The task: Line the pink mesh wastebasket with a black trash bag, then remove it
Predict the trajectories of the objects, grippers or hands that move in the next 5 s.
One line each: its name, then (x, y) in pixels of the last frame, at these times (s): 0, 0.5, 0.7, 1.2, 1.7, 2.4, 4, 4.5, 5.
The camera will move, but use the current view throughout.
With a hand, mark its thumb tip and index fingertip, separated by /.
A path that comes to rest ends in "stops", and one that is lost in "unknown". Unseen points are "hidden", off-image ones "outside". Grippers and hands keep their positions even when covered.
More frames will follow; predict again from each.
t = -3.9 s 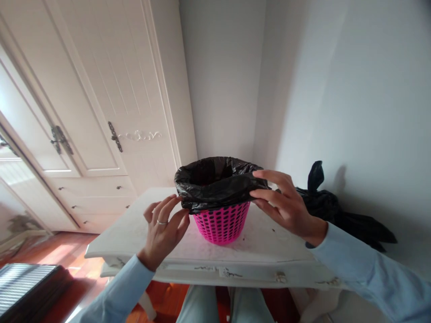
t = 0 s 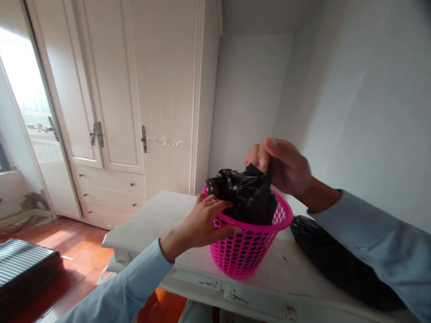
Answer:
black trash bag: (246, 194) (255, 185) (260, 180) (249, 167) (218, 168) (178, 169) (169, 224) stops
black trash bag: (333, 260) (333, 260) (333, 260) (333, 260) (333, 260) (333, 260) (333, 260) (338, 249) (335, 250)
pink mesh wastebasket: (241, 238) (238, 233) (240, 232) (242, 230) (242, 214) (242, 214) (242, 214) (242, 214) (232, 212)
left hand: (239, 232)/(234, 207) (239, 225)/(233, 199) (236, 223)/(231, 193) (233, 224)/(233, 195) (173, 186)/(185, 178) (128, 206)/(139, 200) (192, 251)/(201, 244) (237, 257)/(209, 224) (247, 263)/(210, 227)
right hand: (265, 137)/(263, 168) (347, 128)/(352, 158) (340, 124)/(339, 129) (265, 90)/(267, 90) unknown

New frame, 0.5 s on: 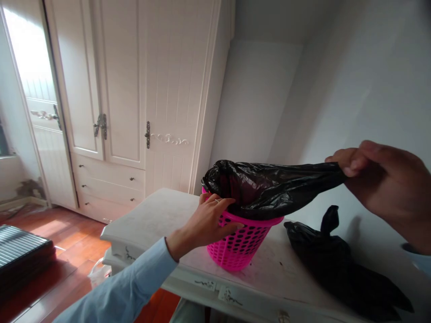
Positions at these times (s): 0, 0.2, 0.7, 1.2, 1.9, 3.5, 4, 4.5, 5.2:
black trash bag: (259, 188) (263, 185) (253, 170) (222, 169) (182, 168) (169, 221) stops
black trash bag: (337, 267) (337, 267) (337, 267) (337, 267) (337, 267) (337, 267) (336, 259) (332, 260) (357, 210)
pink mesh wastebasket: (239, 235) (241, 234) (243, 232) (243, 217) (243, 217) (243, 217) (243, 217) (233, 214) (240, 219)
left hand: (241, 227)/(236, 201) (239, 225)/(236, 195) (235, 225)/(237, 197) (181, 183)/(192, 176) (133, 200)/(144, 195) (194, 249)/(203, 243) (236, 259)/(210, 224) (244, 266)/(209, 228) (243, 263)/(212, 230)
right hand: (357, 141)/(360, 169) (349, 136)/(348, 141) (276, 97)/(278, 98) unknown

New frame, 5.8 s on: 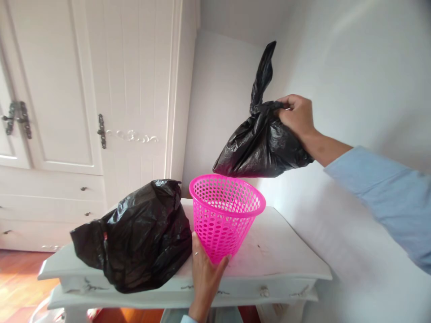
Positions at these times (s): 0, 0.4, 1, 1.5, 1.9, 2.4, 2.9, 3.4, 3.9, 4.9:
black trash bag: (261, 144) (230, 178) (222, 203) (228, 204) (229, 204) (231, 205) (247, 199) (248, 202) (254, 206) (248, 203)
pink mesh wastebasket: (224, 216) (226, 223) (224, 223) (224, 223) (225, 223) (237, 225) stops
left hand: (223, 251)/(196, 231) (221, 253)/(195, 235) (221, 253)/(194, 234) (221, 253)/(195, 233) (222, 253)/(195, 231) (205, 249)/(189, 231) (219, 189)/(214, 181) (215, 191)/(213, 178) (216, 198)/(215, 183) (212, 188)/(215, 185)
right hand: (275, 113)/(272, 107) (238, 143)/(237, 140) (218, 194)/(215, 187) (251, 215)/(256, 213) unknown

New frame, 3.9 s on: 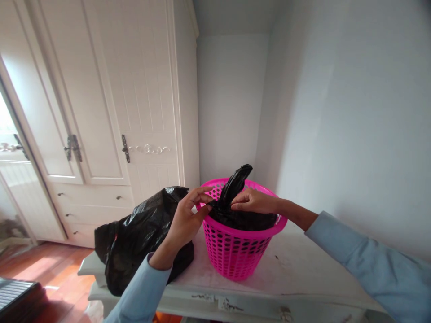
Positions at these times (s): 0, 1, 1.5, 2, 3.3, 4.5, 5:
black trash bag: (241, 217) (238, 212) (240, 209) (238, 207) (238, 203) (239, 208) (239, 202)
left hand: (211, 206)/(211, 190) (208, 195)/(213, 191) (218, 197)/(232, 189) (217, 188)/(225, 190) (216, 193)/(220, 195) (228, 201)/(233, 195) (220, 189)/(221, 192)
right hand: (231, 208)/(229, 212) (233, 193)/(235, 191) (238, 193)/(230, 197) (242, 187)/(235, 190) (246, 185)/(244, 187) (237, 196)/(233, 196) (239, 182)/(238, 185)

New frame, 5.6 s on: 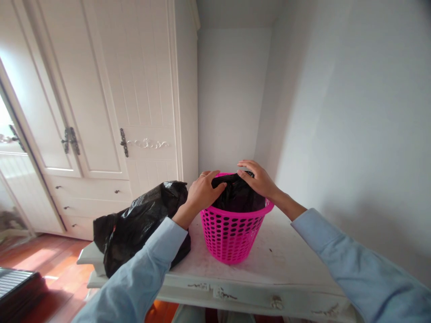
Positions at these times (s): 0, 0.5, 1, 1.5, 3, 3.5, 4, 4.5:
black trash bag: (236, 196) (236, 194) (235, 193) (234, 197) (231, 187) (234, 184) (237, 189) (231, 189)
left hand: (222, 183)/(219, 173) (215, 179)/(216, 184) (222, 182)/(220, 169) (226, 187)/(223, 178) (168, 182)/(163, 178) (228, 193)/(222, 188) (225, 207)/(232, 212) (219, 216)/(231, 199)
right hand: (238, 172)/(236, 167) (242, 173)/(241, 176) (239, 173)/(235, 166) (237, 181)/(230, 174) (278, 177)/(280, 172) (252, 192)/(234, 192) (250, 186)/(230, 185) (261, 185)/(261, 194)

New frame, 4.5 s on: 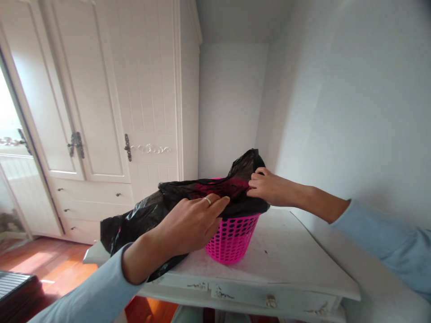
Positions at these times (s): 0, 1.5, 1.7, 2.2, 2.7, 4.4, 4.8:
black trash bag: (229, 193) (240, 211) (238, 213) (230, 214) (235, 209) (232, 214) (234, 215)
left hand: (218, 216)/(228, 201) (207, 255)/(207, 246) (201, 241)/(203, 235) (212, 214)/(207, 198) (205, 201)/(205, 192) (190, 191)/(194, 196) (207, 226)/(201, 214)
right hand: (256, 190)/(256, 198) (280, 227)/(275, 210) (280, 218)/(273, 212) (269, 204)/(263, 195) (255, 178)/(253, 180) unknown

